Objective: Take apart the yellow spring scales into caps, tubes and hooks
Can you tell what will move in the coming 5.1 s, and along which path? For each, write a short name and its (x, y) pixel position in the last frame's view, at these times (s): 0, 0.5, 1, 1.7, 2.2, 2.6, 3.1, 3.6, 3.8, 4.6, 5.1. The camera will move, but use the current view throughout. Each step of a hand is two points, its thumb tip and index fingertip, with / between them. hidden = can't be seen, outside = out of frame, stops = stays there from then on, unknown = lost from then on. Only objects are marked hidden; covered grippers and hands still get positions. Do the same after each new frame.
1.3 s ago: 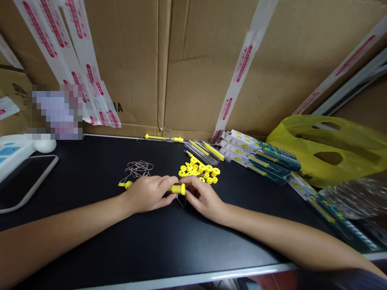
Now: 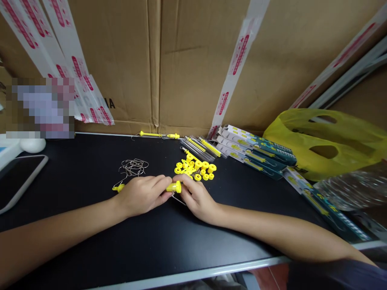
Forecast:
yellow spring scale rod: (122, 188) (120, 193) (117, 192) (121, 197) (118, 197) (117, 198) (118, 197) (117, 197) stops
yellow end cap: (175, 187) (176, 185) (174, 187) (180, 188) (178, 180) stops
metal wire hook: (180, 201) (180, 197) (179, 200) (182, 198) (180, 193) (180, 193) (180, 193) (179, 197) (179, 196) stops
left hand: (170, 190)/(168, 187) (171, 189)/(169, 187) (170, 190)/(164, 188) (175, 193)/(168, 187) (172, 187)/(177, 173) (170, 187)/(175, 173) (171, 186)/(175, 173) (170, 188)/(166, 182) (169, 188)/(164, 186) (171, 188)/(166, 186) (172, 187)/(168, 184)
right hand: (180, 188)/(171, 186) (178, 184)/(172, 185) (178, 188)/(170, 189) (182, 188)/(176, 186) (176, 180)/(177, 184) (175, 180)/(176, 185) (174, 179)/(177, 183) (176, 182)/(174, 183) (176, 181)/(172, 182) stops

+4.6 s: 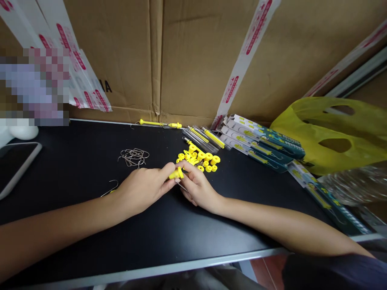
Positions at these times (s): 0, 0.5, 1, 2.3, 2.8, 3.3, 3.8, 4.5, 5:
yellow spring scale rod: (112, 192) (113, 190) (116, 185) (116, 185) (112, 190) (113, 188) (116, 186) (112, 191) (114, 190)
yellow end cap: (177, 173) (178, 172) (178, 175) (179, 178) (175, 181) (177, 183) (178, 181) (177, 174) (178, 177)
metal wire hook: (182, 186) (184, 186) (181, 190) (180, 189) (180, 198) (181, 201) (181, 198) (177, 185) (181, 195)
left hand: (172, 180)/(168, 177) (174, 178)/(170, 175) (170, 182)/(170, 176) (173, 181)/(171, 176) (167, 185)/(166, 182) (179, 187)/(167, 184) (169, 184)/(169, 183) (168, 180)/(166, 180) (172, 182)/(168, 178)
right hand: (176, 173)/(173, 175) (178, 171)/(176, 175) (181, 174)/(175, 171) (183, 177)/(178, 174) (174, 186)/(177, 183) (177, 185)/(180, 193) (177, 183)/(181, 190) (175, 191)/(181, 197) (180, 180)/(177, 182)

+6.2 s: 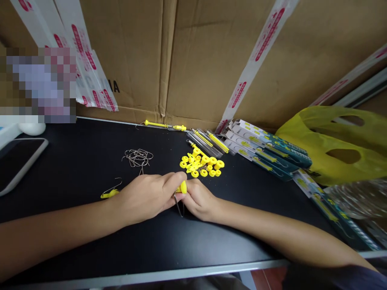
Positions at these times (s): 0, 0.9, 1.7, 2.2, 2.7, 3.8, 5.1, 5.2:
yellow spring scale rod: (114, 193) (115, 193) (113, 194) (112, 196) (114, 186) (123, 182) stops
yellow end cap: (182, 187) (180, 184) (178, 182) (179, 180) (179, 172) (173, 181) (176, 184) (177, 184)
metal wire hook: (180, 208) (182, 198) (180, 195) (180, 194) (181, 188) (187, 200) hidden hidden
left hand: (180, 190)/(179, 185) (176, 184)/(177, 182) (176, 183)/(175, 181) (175, 182)/(173, 181) (177, 175)/(175, 172) (173, 184)/(175, 171) (175, 186)/(170, 181) (175, 187)/(172, 182)
right hand: (174, 192)/(181, 199) (175, 182)/(180, 196) (174, 178)/(182, 196) (172, 180)/(179, 196) (174, 176)/(183, 191) (181, 188)/(187, 196) (166, 155)/(162, 159) (179, 167)/(174, 172)

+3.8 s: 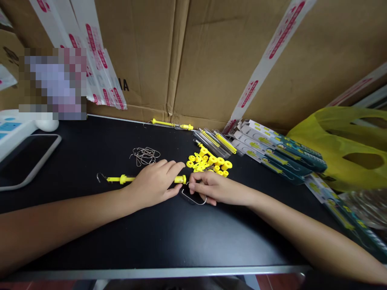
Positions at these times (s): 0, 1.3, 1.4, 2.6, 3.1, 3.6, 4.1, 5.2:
yellow spring scale rod: (132, 179) (129, 180) (131, 179) (135, 178) (134, 179) (135, 176) (136, 176) (140, 176)
yellow end cap: (180, 180) (183, 183) (184, 183) (192, 184) (197, 181) stops
clear plastic tube: hidden hidden hidden (183, 185) (184, 183) (182, 179) hidden (166, 178)
left hand: (180, 183)/(182, 170) (182, 185)/(177, 180) (182, 186)/(178, 180) (183, 187)/(182, 181) (181, 186)/(182, 180) (180, 182)/(185, 174) (181, 184)/(185, 175) (191, 233)/(181, 215)
right hand: (189, 187)/(194, 195) (175, 153)/(170, 157) (187, 166)/(182, 171) (194, 191)/(195, 182) (200, 185)/(200, 179) (201, 188)/(195, 180) (201, 183)/(199, 180) (198, 182)/(200, 182)

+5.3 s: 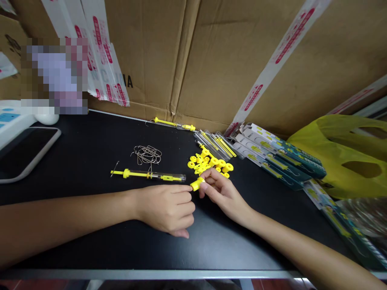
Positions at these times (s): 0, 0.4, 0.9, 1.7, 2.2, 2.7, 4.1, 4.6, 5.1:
yellow spring scale rod: (144, 175) (144, 175) (144, 175) (144, 175) (144, 175) (144, 175) (144, 175) (144, 175) (136, 173)
yellow end cap: (197, 184) (194, 185) (196, 184) (197, 184) (206, 176) (237, 164) hidden hidden hidden
clear plastic tube: (168, 177) (168, 177) (168, 177) hidden hidden hidden hidden hidden (181, 178)
left hand: (192, 235)/(181, 216) (192, 235)/(182, 216) (193, 231)/(180, 215) (189, 188)/(186, 186) (187, 188)/(182, 187) (188, 189)/(184, 188) (189, 191)/(193, 185) (187, 190)/(191, 187) (180, 184)/(182, 174)
right hand: (200, 184)/(202, 184) (198, 184)/(199, 184) (199, 183)/(202, 182) (200, 186)/(203, 182) (209, 177)/(212, 174) (239, 168)/(237, 161) (212, 174)/(210, 173) (209, 168)/(209, 166) (215, 165)/(213, 162)

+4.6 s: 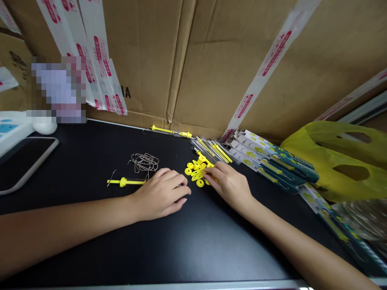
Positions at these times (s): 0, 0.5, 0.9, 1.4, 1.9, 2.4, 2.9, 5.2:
yellow spring scale rod: (137, 183) (133, 182) (137, 185) (170, 188) (174, 188) (169, 188) (176, 184) (180, 191)
clear plastic tube: hidden (178, 185) (183, 192) (187, 189) (191, 187) (197, 185) (217, 170) hidden
left hand: (184, 198)/(189, 194) (177, 192)/(180, 181) (182, 196)/(180, 190) (174, 192)/(172, 184) (171, 193)/(168, 187) (170, 196)/(169, 185) (166, 187)/(164, 188) (171, 197)/(176, 190)
right hand: (206, 175)/(206, 172) (212, 172)/(209, 169) (194, 200)/(191, 186) (201, 195)/(198, 189) (205, 185)/(208, 188) (207, 189)/(208, 181) (244, 158)/(238, 156) unknown

